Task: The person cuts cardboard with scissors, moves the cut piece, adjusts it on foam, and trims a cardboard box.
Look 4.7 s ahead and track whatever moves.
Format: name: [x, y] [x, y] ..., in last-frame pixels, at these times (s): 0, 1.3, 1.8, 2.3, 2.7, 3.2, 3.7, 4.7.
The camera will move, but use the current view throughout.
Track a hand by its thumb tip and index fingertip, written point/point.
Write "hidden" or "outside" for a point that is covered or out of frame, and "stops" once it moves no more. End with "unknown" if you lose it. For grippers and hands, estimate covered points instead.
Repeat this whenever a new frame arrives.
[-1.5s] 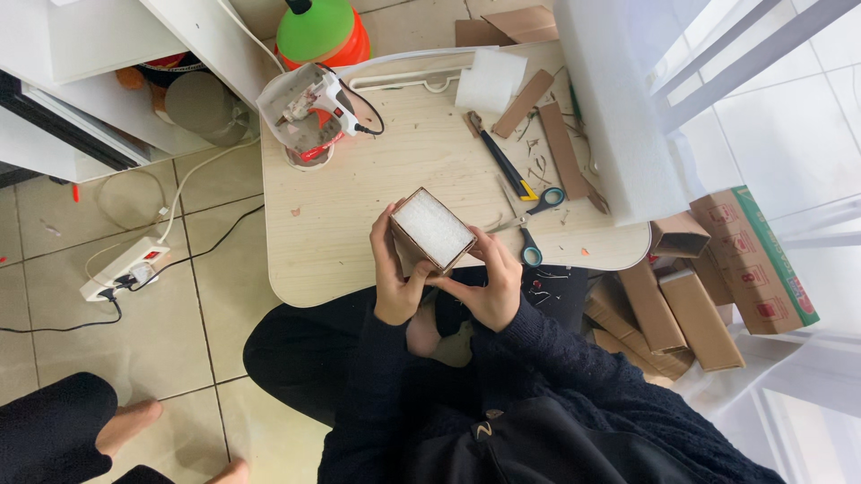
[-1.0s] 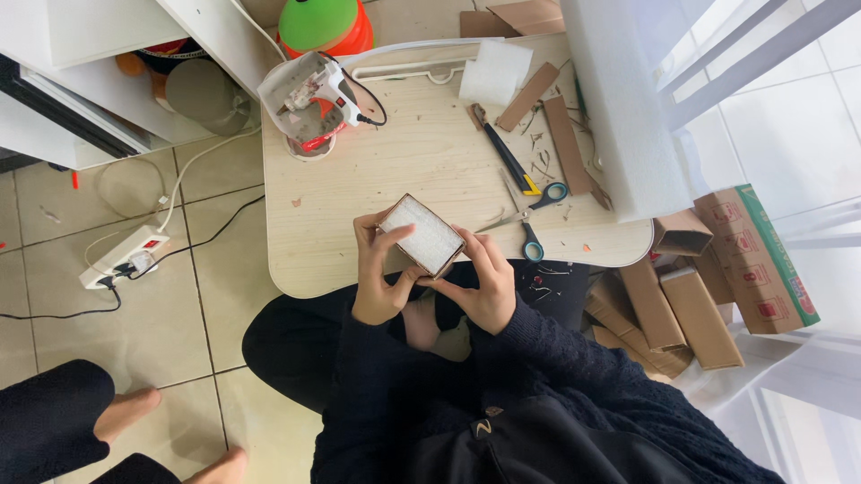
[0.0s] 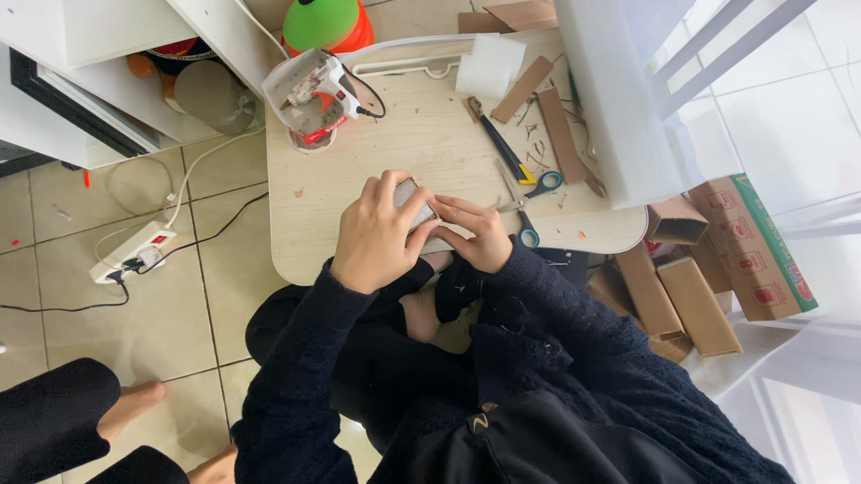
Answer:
folded cardboard box with white foam insert: [416, 208] [421, 226] [423, 229] [406, 221] [405, 213] [386, 221] [390, 230] [407, 248]
scissors with black and teal handles: [519, 203] [519, 203] [519, 203] [519, 203] [519, 203] [525, 220] [526, 230] [508, 247]
left hand: [433, 229]/[430, 211] [368, 200]/[374, 201] [390, 197]/[379, 175] [379, 199]/[376, 174] [373, 193]/[372, 166] [343, 211]/[344, 180] [345, 219]/[348, 185] [365, 231]/[369, 193]
right hand: [431, 234]/[429, 208] [471, 219]/[479, 181] [452, 212]/[451, 194] [555, 180]/[555, 176] [526, 204]/[541, 178] [558, 259]/[560, 213] [534, 268]/[527, 253] [521, 289]/[529, 266]

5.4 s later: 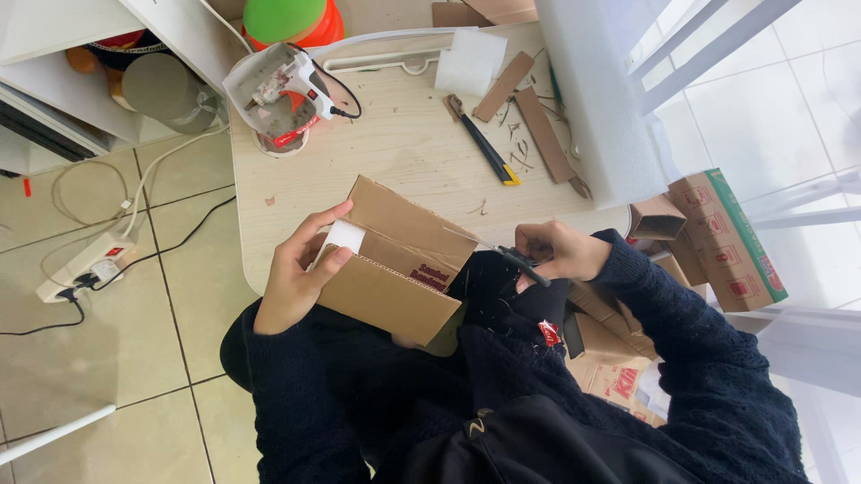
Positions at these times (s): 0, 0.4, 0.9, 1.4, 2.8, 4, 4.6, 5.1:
folded cardboard box with white foam insert: [397, 261] [397, 261] [401, 262] [408, 269] [413, 269] [419, 273] stops
scissors with black and teal handles: [503, 251] [500, 248] [502, 247] [498, 247] [492, 239] [494, 242] [489, 245] [487, 244]
left hand: [351, 254]/[349, 208] [350, 258]/[348, 213] [360, 263]/[356, 219] [366, 268]/[364, 226] [376, 271]/[370, 228] [382, 281]/[375, 236] [389, 289]/[380, 241] [394, 289]/[380, 241]
right hand: [518, 292]/[527, 269] [514, 295]/[522, 271] [516, 285]/[525, 262] [515, 287]/[527, 262] [501, 279]/[519, 254] [502, 276]/[522, 254] [500, 288]/[519, 256] [500, 289]/[518, 258]

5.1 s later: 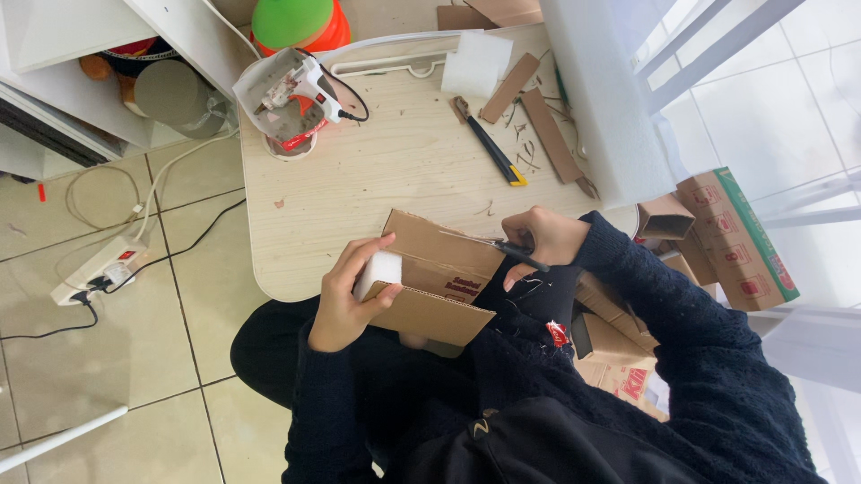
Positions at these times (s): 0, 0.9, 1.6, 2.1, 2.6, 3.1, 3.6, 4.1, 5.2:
folded cardboard box with white foam insert: [430, 277] [432, 278] [424, 288] [398, 271] [391, 271] [394, 272] [396, 268] [422, 274] [429, 285]
scissors with black and teal handles: [495, 243] [496, 241] [514, 198] [506, 202] [514, 248] [533, 237] [538, 238] [485, 230] [490, 240]
left hand: [403, 289]/[390, 241] [400, 288]/[391, 246] [385, 293]/[377, 254] [363, 288]/[346, 244] [358, 286]/[341, 243] [360, 287]/[345, 243] [360, 284]/[345, 241] [375, 284]/[366, 241] [385, 294]/[374, 251]
right hand: [508, 289]/[526, 258] [506, 280]/[525, 253] [505, 259]/[504, 219] [503, 254]/[516, 191] [530, 300]/[520, 244] [553, 283]/[543, 235] [565, 281]/[547, 233] [506, 275]/[491, 228] [508, 288]/[509, 234]

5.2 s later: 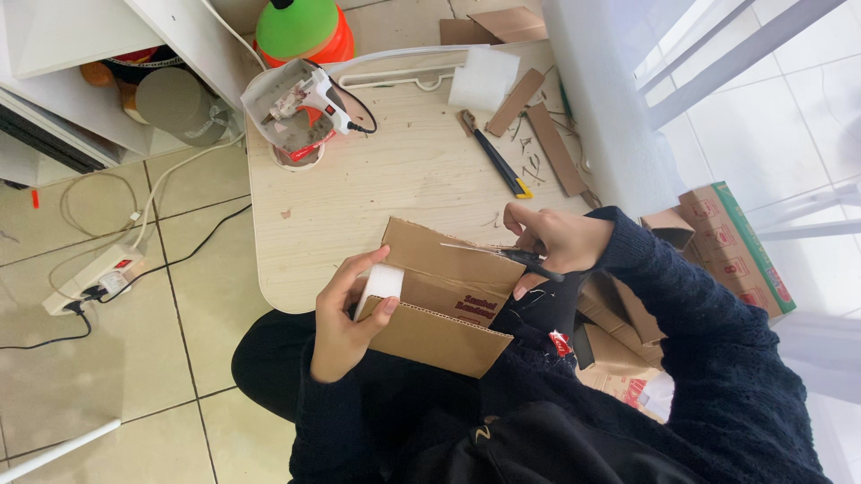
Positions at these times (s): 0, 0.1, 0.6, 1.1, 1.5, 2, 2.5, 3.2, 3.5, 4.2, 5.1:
folded cardboard box with white foam insert: [441, 297] [441, 299] [440, 302] [438, 303] [449, 313] [446, 309] [447, 314] [447, 312] [452, 315] [456, 318] [459, 318]
scissors with black and teal handles: [499, 251] [498, 253] [499, 256] [498, 257] [497, 266] [499, 262] [495, 270] [489, 266] stops
left hand: [398, 306]/[386, 263] [398, 308]/[387, 264] [402, 316]/[389, 267] [408, 318]/[392, 268] [410, 322]/[399, 276] [416, 321]/[401, 273] [426, 325]/[410, 278] [429, 326]/[411, 276] [433, 325]/[417, 277] [443, 331]/[428, 281] [448, 332]/[432, 284]
right hand: [518, 300]/[518, 246] [517, 302]/[518, 249] [517, 303]/[521, 256] [515, 311]/[512, 251] [520, 323]/[517, 260] [516, 311]/[519, 264] [511, 325]/[514, 266] [509, 326]/[503, 263] [507, 327]/[503, 262] stops

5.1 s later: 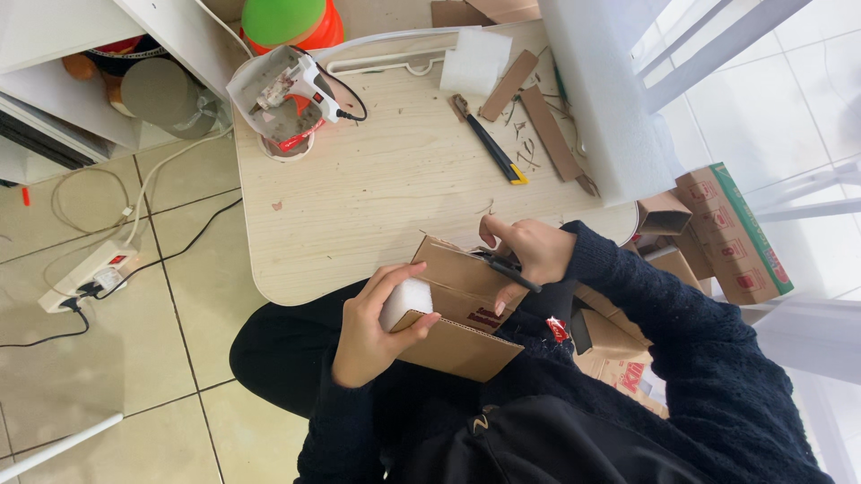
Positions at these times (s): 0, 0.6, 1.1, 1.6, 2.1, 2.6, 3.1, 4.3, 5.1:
folded cardboard box with white foam insert: [453, 308] [453, 307] [458, 316] [458, 313] [458, 311] [459, 312] [466, 317] [469, 323] [455, 305]
scissors with black and teal handles: [480, 257] [478, 255] [478, 258] [477, 258] [474, 256] [471, 256] [473, 260] [471, 260] [487, 141]
left hand: [442, 323]/[425, 274] [442, 324]/[425, 273] [443, 327]/[430, 282] [445, 328]/[432, 281] [444, 326]/[433, 278] [446, 325]/[433, 281] [451, 331]/[441, 285] [457, 334]/[452, 287] [433, 312]/[424, 275]
right hand: [499, 320]/[494, 255] [496, 310]/[493, 259] [496, 319]/[497, 259] [497, 317]/[493, 259] [488, 303]/[491, 259] [486, 306]/[490, 256] [489, 319]/[482, 258] [481, 320]/[474, 257] [473, 201]/[509, 102]

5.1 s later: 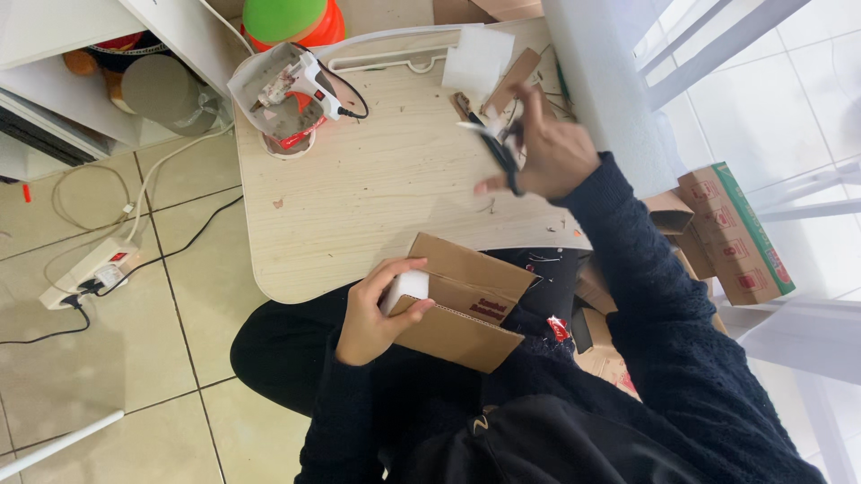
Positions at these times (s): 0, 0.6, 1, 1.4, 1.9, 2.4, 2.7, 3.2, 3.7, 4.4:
folded cardboard box with white foam insert: [457, 302] [432, 270] [410, 280] [388, 266] [417, 240] [419, 240] [405, 239] [379, 248] [373, 236] [378, 247]
scissors with black and teal handles: [490, 137] [491, 153] [444, 177] [441, 166] stops
left hand: [435, 309]/[426, 272] [395, 283]/[353, 240] [371, 299]/[335, 267] [382, 284]/[352, 268] [435, 258]/[421, 206] [441, 259]/[420, 216] [436, 278]/[412, 197] [415, 275]/[355, 230] [412, 257]/[354, 219] [371, 227]/[350, 199]
right hand: [475, 198]/[512, 99] [499, 198]/[507, 119] [486, 227]/[433, 156] [430, 191]/[435, 172] [403, 275]/[402, 209] [406, 269]/[406, 213] [410, 271]/[409, 207] [417, 280]/[403, 208] [419, 273]/[405, 193] [396, 238]/[380, 183]

